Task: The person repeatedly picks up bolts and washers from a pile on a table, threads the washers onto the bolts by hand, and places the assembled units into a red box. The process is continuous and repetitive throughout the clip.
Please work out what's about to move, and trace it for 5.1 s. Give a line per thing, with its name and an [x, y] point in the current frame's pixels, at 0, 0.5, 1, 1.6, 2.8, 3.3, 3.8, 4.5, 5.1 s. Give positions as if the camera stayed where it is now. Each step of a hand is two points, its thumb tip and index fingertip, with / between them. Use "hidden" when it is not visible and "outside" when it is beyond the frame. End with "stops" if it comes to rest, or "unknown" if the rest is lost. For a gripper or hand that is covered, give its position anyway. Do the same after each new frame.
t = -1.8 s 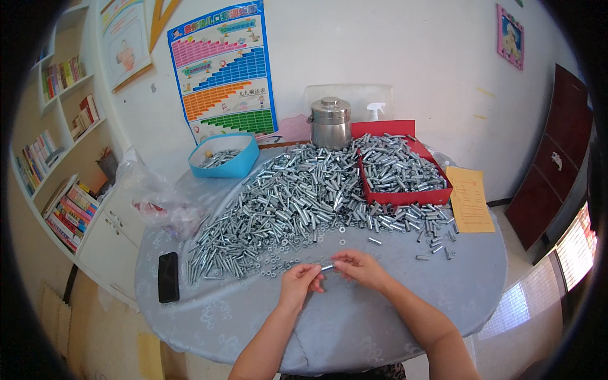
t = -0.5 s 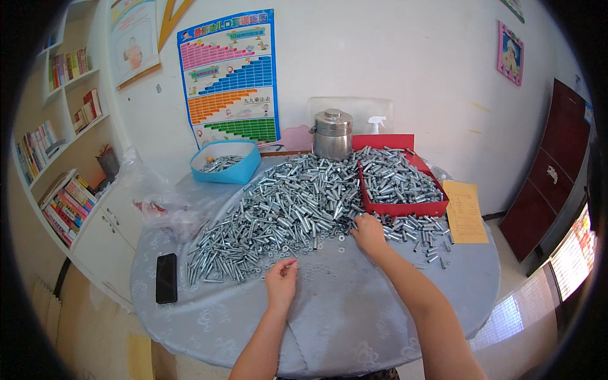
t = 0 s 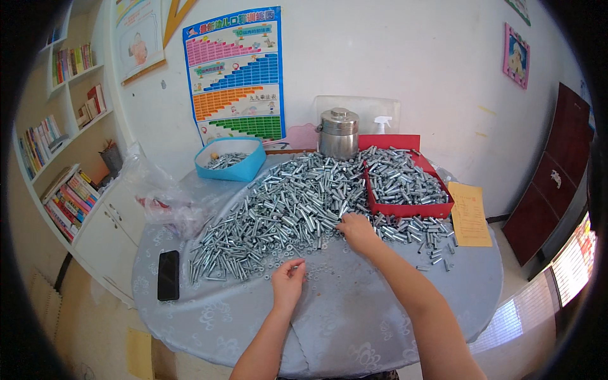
silver bolt: hidden [344, 251] [322, 267] [327, 274] [322, 267] [328, 272] [315, 266] [326, 273] [310, 263]
silver metal sleeve: hidden hidden hidden [352, 259] [323, 266] [328, 272] [315, 265] [326, 273] [310, 262]
left hand: [302, 265]/[303, 261] [315, 271]/[314, 266] [316, 272]/[315, 270] [321, 274]/[323, 273] [316, 271]/[320, 268] [319, 273]/[325, 274] [307, 268]/[313, 268] [318, 274]/[323, 277] [302, 265]/[308, 267]
right hand: [346, 231]/[341, 229] [345, 257]/[345, 251] [363, 256]/[364, 248] [355, 262]/[354, 251] [349, 251]/[350, 246] [342, 266]/[337, 262] [342, 278]/[344, 272] [341, 267]/[337, 266] [325, 260]/[326, 254]

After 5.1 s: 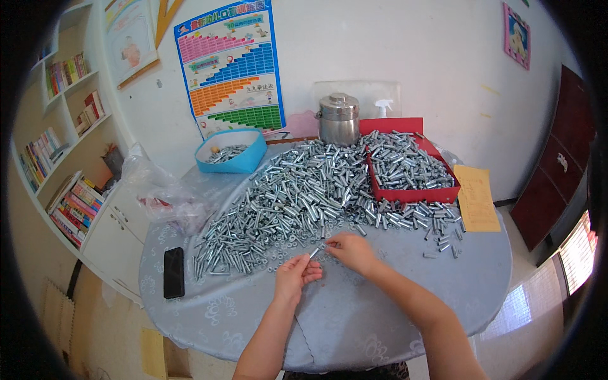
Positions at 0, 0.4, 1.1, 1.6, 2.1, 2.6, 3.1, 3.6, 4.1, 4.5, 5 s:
silver bolt: [313, 254] [320, 255] [331, 261] [327, 259] [334, 261] [407, 173] hidden hidden hidden hidden hidden
silver metal sleeve: [313, 253] [320, 255] [330, 262] [326, 260] [333, 261] [407, 173] hidden hidden hidden hidden hidden
small silver nut: [326, 243] [334, 245] [341, 258] [336, 256] [340, 259] hidden hidden hidden hidden hidden hidden
silver metal sleeve: hidden hidden hidden hidden hidden hidden [387, 216] [388, 242] [393, 251] [392, 252] [388, 256]
handful of silver bolts: hidden hidden hidden hidden hidden hidden hidden [235, 251] [235, 251] [233, 238] [244, 254]
left hand: [306, 255]/[312, 258] [311, 257]/[317, 260] [321, 262]/[327, 267] [316, 260]/[322, 264] [324, 262]/[328, 260] [311, 257]/[314, 252] [302, 256]/[306, 252] [312, 259]/[309, 252] [273, 212]/[253, 205] [246, 221]/[230, 221] [257, 241]/[249, 233]
right hand: [329, 250]/[330, 243] [337, 249]/[336, 243] [349, 251]/[344, 258] [349, 251]/[340, 262] [346, 252]/[338, 256] [409, 175]/[409, 173] [389, 218]/[388, 211] [389, 246]/[386, 238] [393, 255]/[391, 247] [392, 256]/[391, 247] [389, 260]/[387, 252]

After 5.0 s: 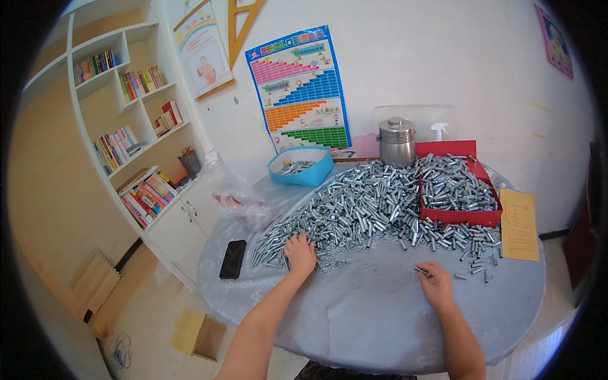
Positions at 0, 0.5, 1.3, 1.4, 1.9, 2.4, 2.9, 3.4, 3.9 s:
handful of silver bolts: [296, 249] [285, 255] [295, 252] [300, 255] [322, 256] [352, 263] [392, 266] stops
left hand: [312, 244]/[306, 237] [278, 244]/[265, 241] [307, 243]/[298, 241] [309, 245]/[302, 242] [333, 249]/[329, 246] [366, 255]/[362, 256] [410, 268]/[405, 263] [368, 254]/[356, 243] [359, 253]/[337, 243]

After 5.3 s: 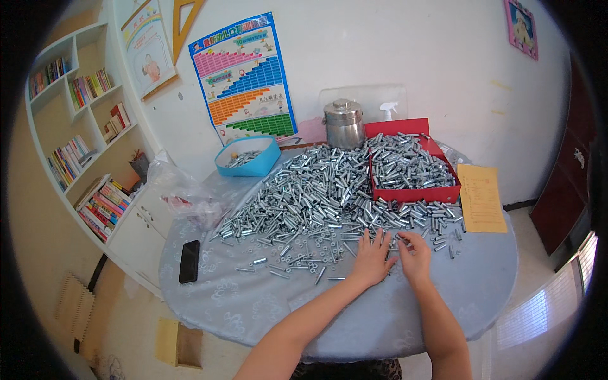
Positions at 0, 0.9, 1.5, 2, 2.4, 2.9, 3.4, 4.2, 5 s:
silver metal sleeve: [404, 240] [372, 250] [333, 258] [333, 259] [328, 264] [308, 257] [289, 250] [277, 245] [287, 249]
silver bolt: hidden hidden [359, 281] [371, 258] [335, 254] [329, 261] [290, 251] [277, 245] [287, 249]
left hand: [395, 258]/[388, 233] [374, 255]/[373, 252] [329, 258]/[333, 251] [333, 263]/[333, 256] [335, 268]/[333, 260] [330, 266]/[329, 256] [284, 243]/[282, 235] [274, 239]/[269, 233] [285, 243]/[282, 237]
right hand: [402, 243]/[402, 234] [381, 256]/[380, 246] [364, 285]/[361, 279] [374, 254]/[375, 245] [341, 249]/[342, 238] [337, 259]/[335, 252] [338, 260]/[332, 250] [326, 272]/[324, 266] [323, 258]/[321, 253]

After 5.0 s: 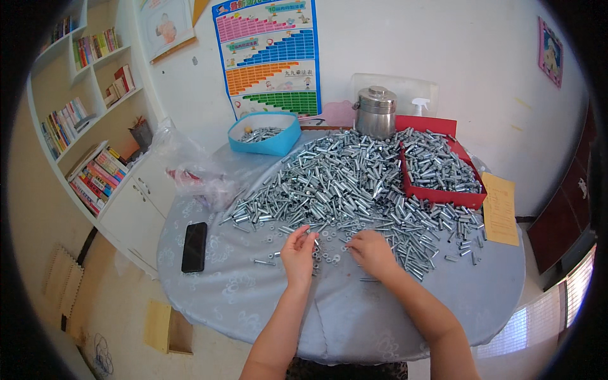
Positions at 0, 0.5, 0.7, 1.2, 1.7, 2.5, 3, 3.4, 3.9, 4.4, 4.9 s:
silver metal sleeve: [314, 241] [320, 243] [321, 243] [332, 246] [337, 246] [332, 240] [341, 250] [341, 246] [339, 244] [341, 244] [344, 246]
silver bolt: [314, 241] [322, 245] [323, 245] [334, 247] [338, 246] [333, 240] [343, 249] [343, 245] [340, 243] [343, 244] [346, 245]
left hand: [313, 234]/[309, 227] [315, 237]/[313, 230] [316, 238]/[313, 231] [322, 241]/[323, 240] [329, 244]/[330, 246] [323, 243]/[324, 243] [333, 248]/[334, 248] stops
right hand: [351, 253]/[350, 248] [347, 263]/[348, 259] [349, 261]/[350, 257] [348, 251]/[346, 248] [350, 248]/[349, 239] [365, 271]/[363, 265] [361, 242]/[360, 239] [357, 245]/[355, 242] [360, 260]/[368, 254] [360, 245]/[356, 236] [365, 235]/[360, 245]

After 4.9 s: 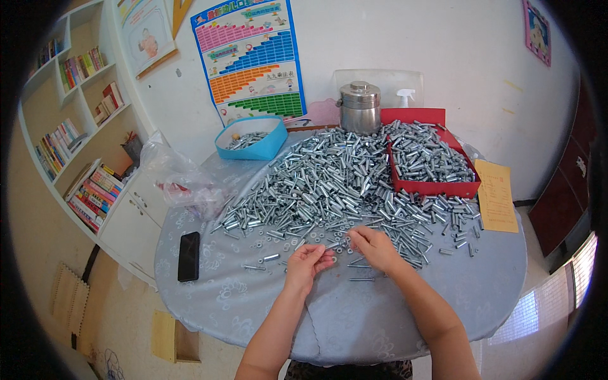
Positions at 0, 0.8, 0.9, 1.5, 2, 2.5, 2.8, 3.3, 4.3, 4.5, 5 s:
silver metal sleeve: [333, 246] [331, 243] [334, 245] [376, 199] hidden hidden hidden hidden hidden hidden hidden
silver bolt: [334, 245] [333, 242] [336, 244] [376, 199] hidden hidden hidden hidden hidden hidden hidden
silver metal sleeve: hidden hidden hidden hidden hidden hidden hidden [277, 237] [319, 251] [327, 258] [300, 243]
silver bolt: hidden hidden hidden hidden hidden [359, 261] [357, 250] [352, 249] [332, 252] [335, 254] [302, 244]
left hand: [321, 247]/[322, 248] [320, 245]/[321, 245] [324, 247]/[324, 246] [314, 239]/[314, 232] [307, 238]/[308, 234] [308, 241]/[307, 239] [293, 242]/[292, 237] [279, 238]/[279, 233] [318, 252]/[318, 246] [331, 261]/[327, 252] [310, 247]/[301, 233]
right hand: [353, 234]/[349, 245] [354, 238]/[346, 240] [352, 239]/[345, 238] [386, 201]/[382, 203] [384, 219]/[382, 215] [368, 263]/[368, 258] [363, 252]/[364, 248] [356, 251]/[358, 247] [343, 257]/[343, 250] [343, 254]/[338, 242] [340, 261]/[336, 253]

